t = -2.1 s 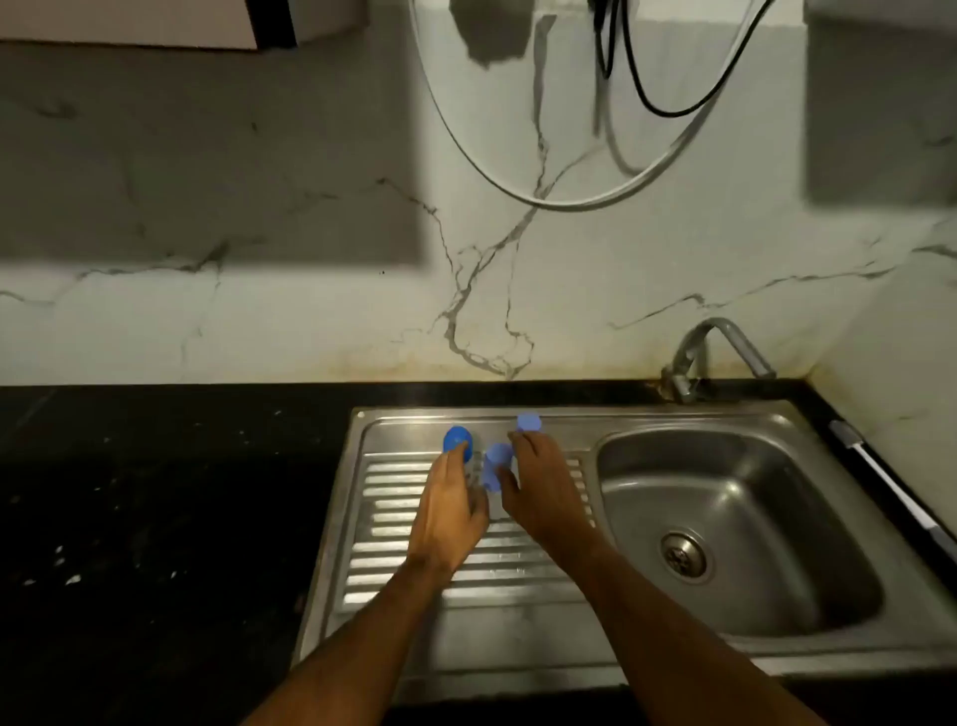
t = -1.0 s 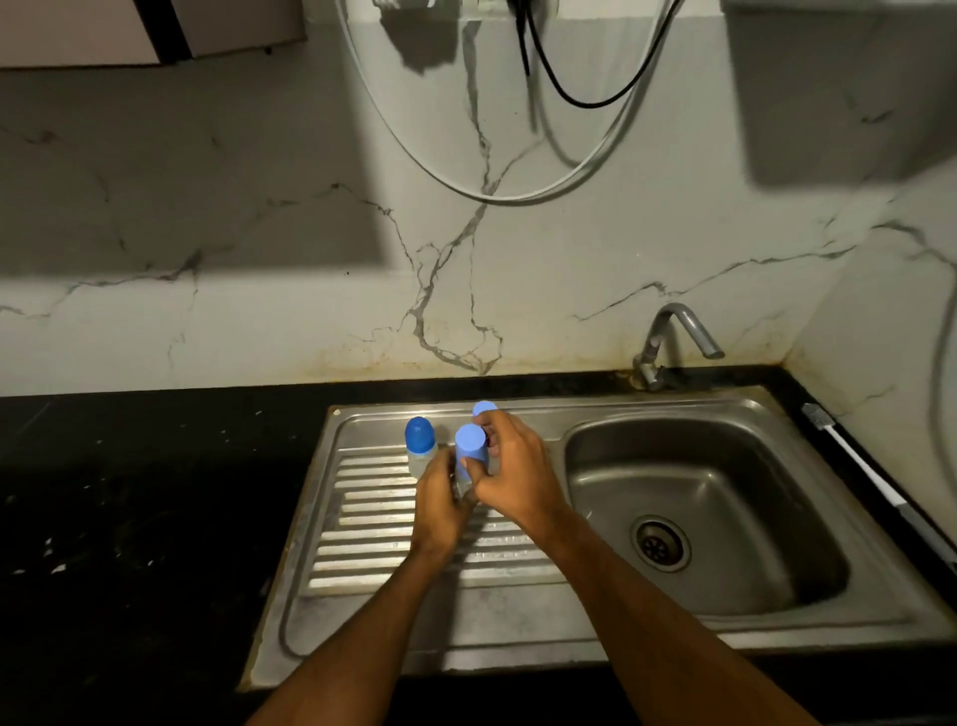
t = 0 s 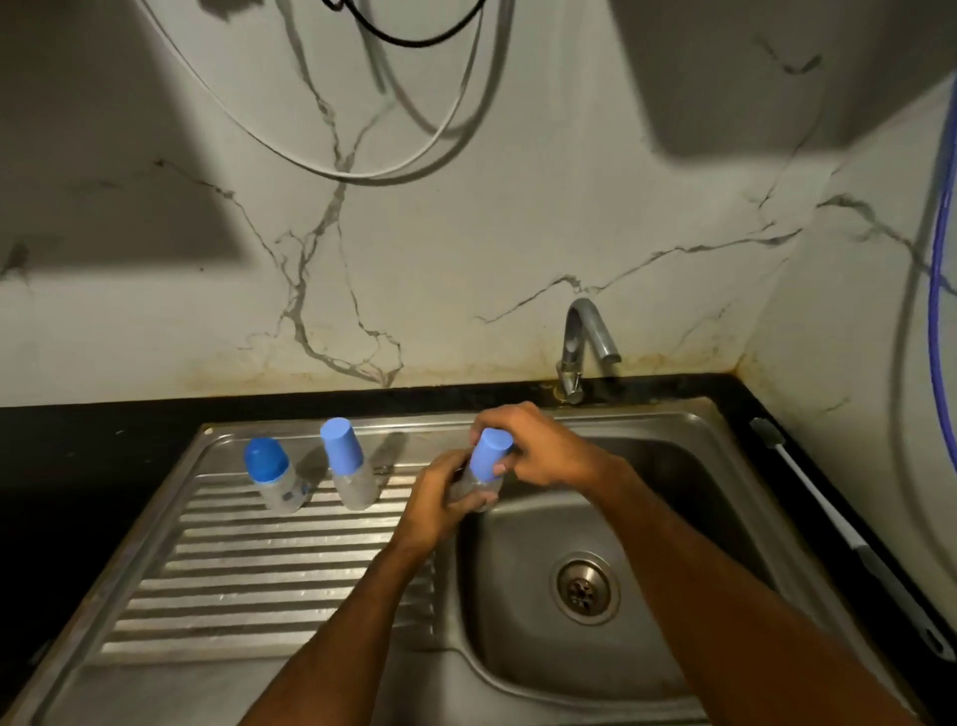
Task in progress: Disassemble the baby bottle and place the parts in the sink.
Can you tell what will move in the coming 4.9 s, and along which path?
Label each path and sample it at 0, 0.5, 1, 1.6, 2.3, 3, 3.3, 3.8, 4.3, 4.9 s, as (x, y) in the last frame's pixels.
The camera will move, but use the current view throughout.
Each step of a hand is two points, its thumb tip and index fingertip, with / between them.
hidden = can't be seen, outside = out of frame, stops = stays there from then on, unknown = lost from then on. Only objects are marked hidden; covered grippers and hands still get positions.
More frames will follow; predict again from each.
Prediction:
clear baby bottle body: (473, 491) (519, 489) (545, 495) (540, 513) (562, 525) (560, 512) (558, 518) (529, 513) (522, 510) (528, 528)
tall light blue bottle cap: (490, 452) (614, 459) (635, 530) stops
light blue screw ring: (483, 475) (518, 470) (543, 471) (552, 501) (575, 501) (572, 494) (574, 495) (601, 472) (595, 475) (589, 483)
clear silicone nipple: hidden (516, 456) (540, 454) (563, 474) (581, 485) (581, 482) (582, 484) (616, 467) (610, 470) (598, 467)
left hand: (498, 490)/(486, 453) (529, 496)/(517, 456) (556, 498)/(536, 460) (567, 516)/(539, 486) (576, 525)/(567, 486) (573, 521)/(564, 485) (571, 521)/(563, 484) (538, 524)/(522, 493) (530, 527)/(512, 499) (556, 476)/(556, 484)
right hand: (492, 472)/(475, 446) (609, 467)/(610, 440) (642, 520)/(633, 502) (539, 479)/(571, 492) (567, 512)/(560, 481) (563, 496)/(568, 473) (561, 504)/(563, 472) (587, 480)/(593, 454) (583, 483)/(588, 459) (571, 491)/(586, 463)

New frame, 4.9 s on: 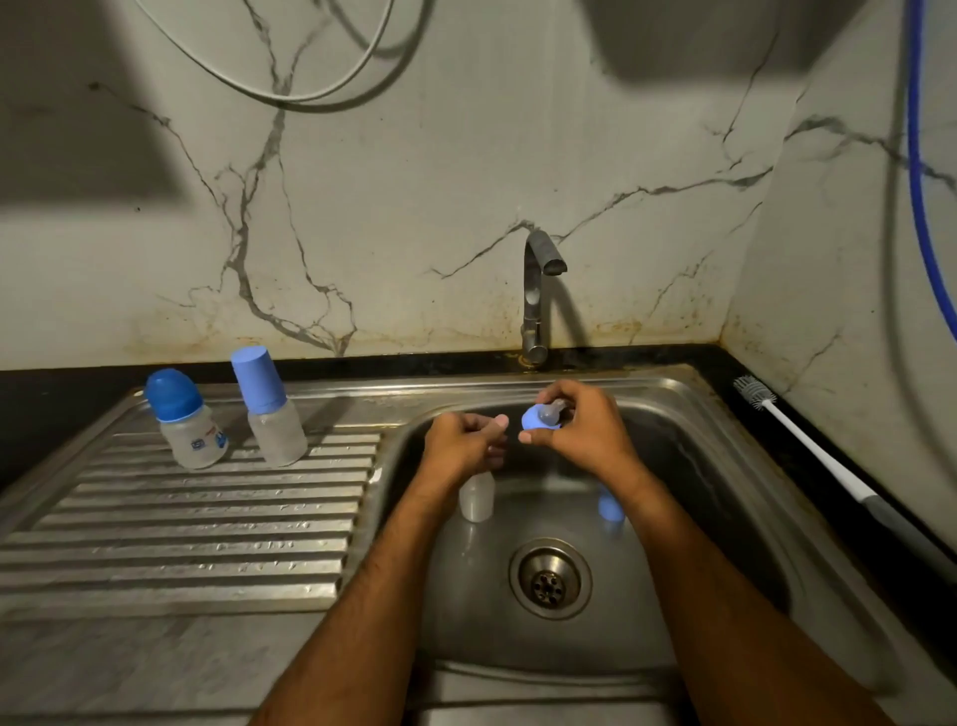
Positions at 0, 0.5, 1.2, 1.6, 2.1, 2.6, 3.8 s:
light blue screw ring: (538, 421) (540, 437) (545, 436) (562, 453) (540, 448) (586, 465) (574, 503)
clear silicone nipple: (553, 410) (544, 428) (546, 438) (535, 446) (521, 456) (533, 464) hidden
left hand: (505, 421)/(506, 434) (521, 433)/(533, 431) (546, 435)/(545, 425) (551, 448)/(554, 436) (533, 466)/(531, 440) (541, 466)/(536, 462) (536, 472)/(531, 464)
right hand: (521, 437)/(540, 406) (559, 436)/(545, 415) (545, 435)/(547, 416) (553, 454)/(553, 438) (548, 453)/(535, 438) (598, 443)/(603, 444) (579, 462)/(579, 449)

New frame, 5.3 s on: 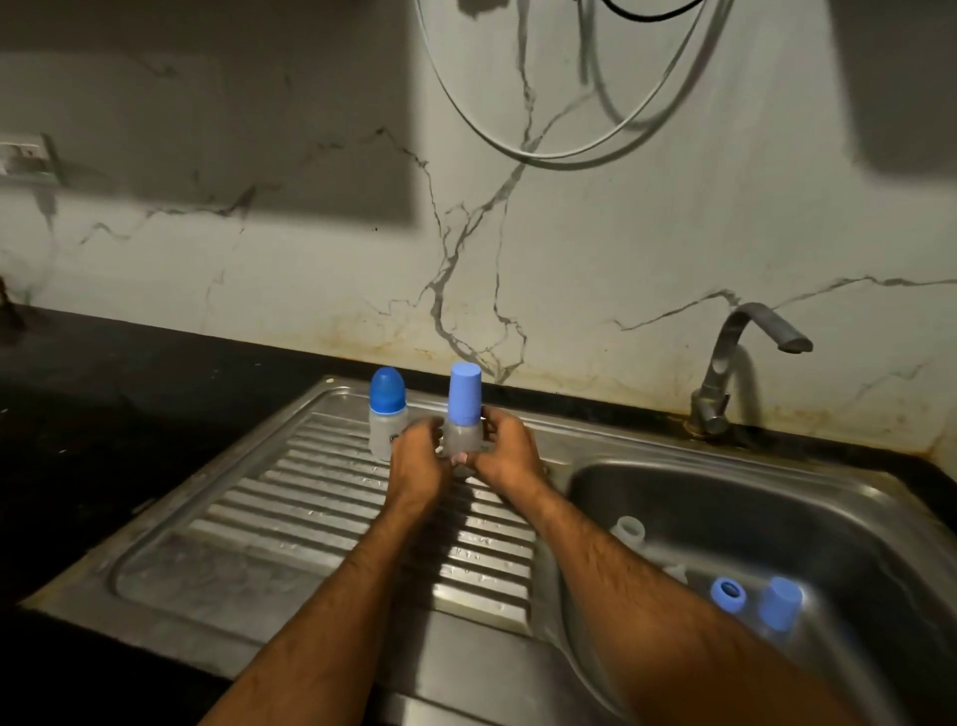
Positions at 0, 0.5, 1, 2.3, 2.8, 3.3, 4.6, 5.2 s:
clear baby bottle body: (464, 440) (515, 454) (681, 515) (680, 536) (681, 532) (700, 534) (696, 564) (677, 549)
tall light blue bottle cap: (465, 391) (525, 399) (715, 461) (872, 642) (859, 686) (873, 689) stops
light blue screw ring: hidden hidden hidden (686, 500) (687, 497) (723, 511) (726, 538) (748, 508)
clear silicone nipple: hidden hidden hidden (689, 479) (692, 475) (739, 502) (749, 533) (775, 510)
left hand: (456, 448)/(451, 422) (521, 477)/(504, 428) (725, 547)/(680, 486) (709, 563)/(676, 504) (710, 559)/(674, 500) (721, 570)/(700, 510) (709, 595)/(700, 537) (682, 587)/(674, 537)
right hand: (453, 455)/(475, 411) (512, 465)/(532, 423) (693, 537)/(704, 491) (846, 620)/(840, 584) (841, 655)/(827, 619) (749, 464)/(753, 517) (720, 541)/(726, 523) (731, 527)/(736, 490)

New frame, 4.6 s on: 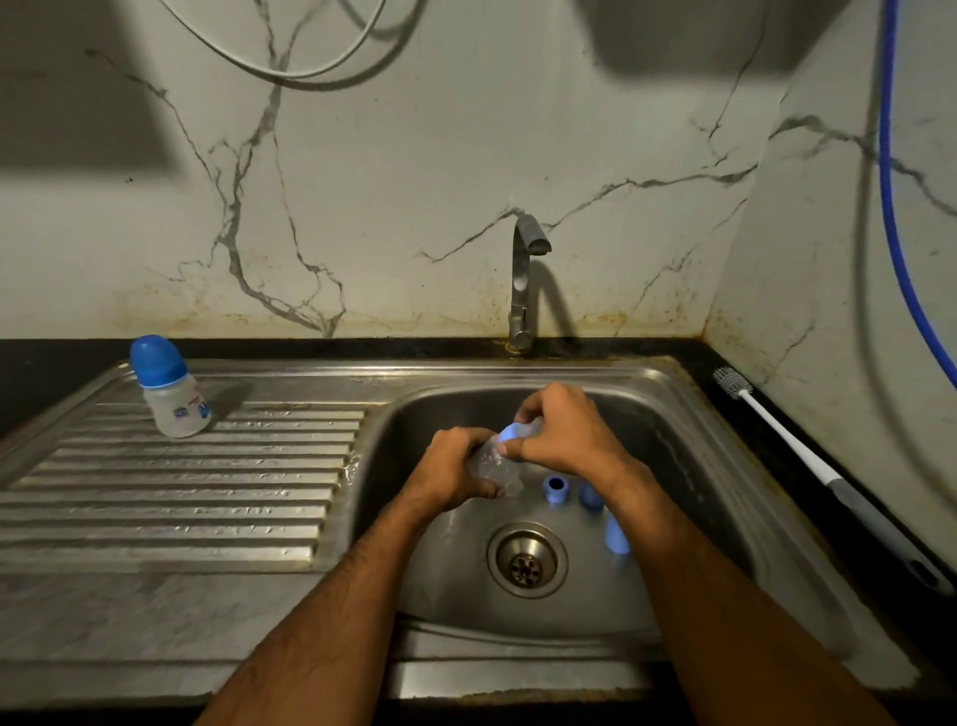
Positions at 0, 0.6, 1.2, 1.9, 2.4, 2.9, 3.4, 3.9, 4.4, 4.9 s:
clear baby bottle body: (493, 467) (478, 458) (437, 538) (430, 530) stops
light blue screw ring: (511, 437) (524, 406) (527, 423) (525, 424) (533, 423) (518, 437) (519, 437) (522, 433) (506, 430) (518, 430)
clear silicone nipple: (529, 428) (544, 402) (548, 418) (546, 420) (551, 415) (518, 431) (520, 437) (516, 434) (512, 431) (522, 432)
left hand: (505, 491)/(500, 442) (485, 490)/(479, 448) (446, 535)/(434, 470) (467, 552)/(438, 479) (518, 411)/(530, 429) (505, 440)/(521, 440) (516, 442)/(522, 439) (518, 441)/(526, 431) (492, 441)/(499, 437) (510, 439)/(515, 424)
right hand: (505, 441)/(512, 424) (510, 426)/(514, 392) (514, 438)/(521, 407) (515, 441)/(520, 409) (520, 439)/(530, 407) (527, 437)/(524, 420) (519, 444)/(523, 420) (526, 431)/(530, 419) (522, 438)/(510, 408) (520, 439)/(521, 418)

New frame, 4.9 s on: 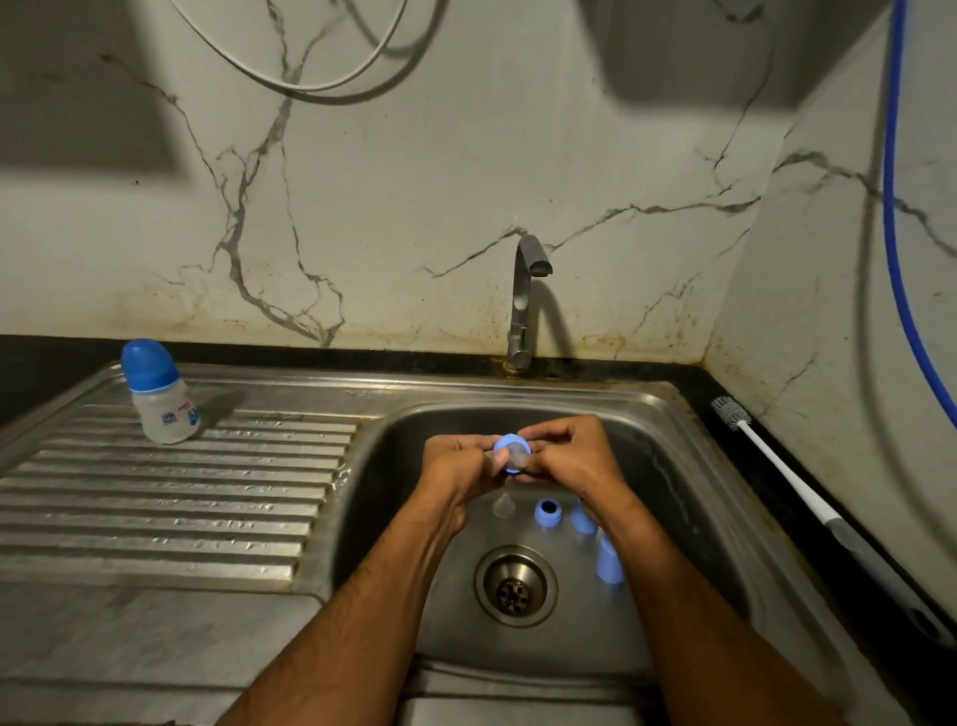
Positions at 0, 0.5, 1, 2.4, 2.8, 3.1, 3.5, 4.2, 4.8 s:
light blue screw ring: (511, 452) (513, 445) (505, 450) (534, 455) (550, 487) (554, 515) (562, 546) (573, 565) (573, 565)
clear silicone nipple: (516, 455) (505, 447) hidden (491, 454) (502, 472) (517, 487) hidden hidden hidden
left hand: (503, 461)/(509, 446) (505, 454)/(510, 442) (500, 455)/(500, 449) (498, 464)/(500, 449) (513, 480)/(508, 476) (521, 483)/(519, 489) (537, 529)/(534, 521) (529, 522)/(525, 508) (318, 439)/(316, 423)
right hand: (513, 461)/(516, 440) (506, 448)/(515, 440) (500, 454)/(502, 445) (522, 468)/(528, 448) (551, 494)/(556, 479) (564, 516)/(564, 490) (571, 545)/(560, 515) (574, 536)/(572, 511) (387, 459)/(397, 438)

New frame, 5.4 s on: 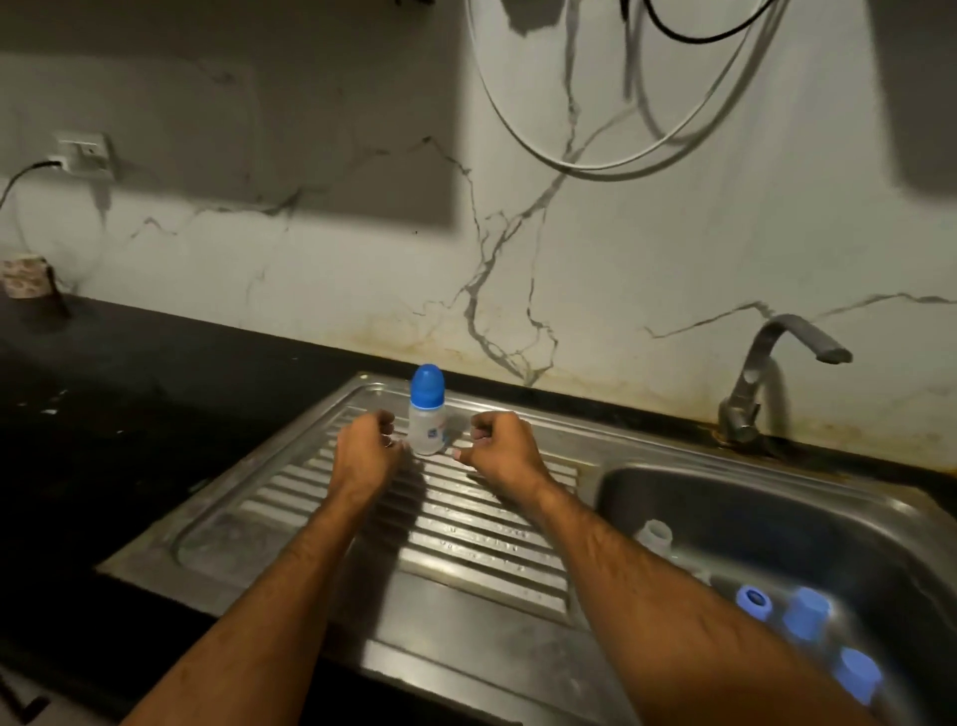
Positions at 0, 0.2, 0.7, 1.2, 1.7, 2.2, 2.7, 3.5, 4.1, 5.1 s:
printed baby bottle body: (426, 430) (426, 429) (443, 436) (567, 457) (710, 524) (721, 562) (721, 565) (707, 546) (702, 543) (733, 560)
dark blue domed cap: (428, 385) (427, 384) (445, 390) (579, 407) (743, 480) (790, 543) (800, 543) (898, 604) outside outside
bright blue screw ring with nipple: hidden hidden hidden hidden hidden hidden (738, 547) (725, 513) (718, 512) (779, 534)
left hand: (406, 445)/(394, 417) (406, 433)/(397, 406) (431, 431)/(427, 408) (562, 457)/(551, 427) (751, 563)/(719, 493) (768, 603)/(738, 532) (756, 604)/(737, 541) (744, 579)/(718, 521) (743, 574)/(712, 512) (774, 599)/(753, 546)
right hand: (451, 455)/(469, 423) (432, 445)/(451, 404) (441, 438)/(456, 403) (569, 466)/(587, 427) (726, 542)/(738, 500) (745, 516)/(786, 535) (759, 557)/(752, 507) (882, 630)/(847, 588) outside/(886, 715) (745, 525)/(781, 550)

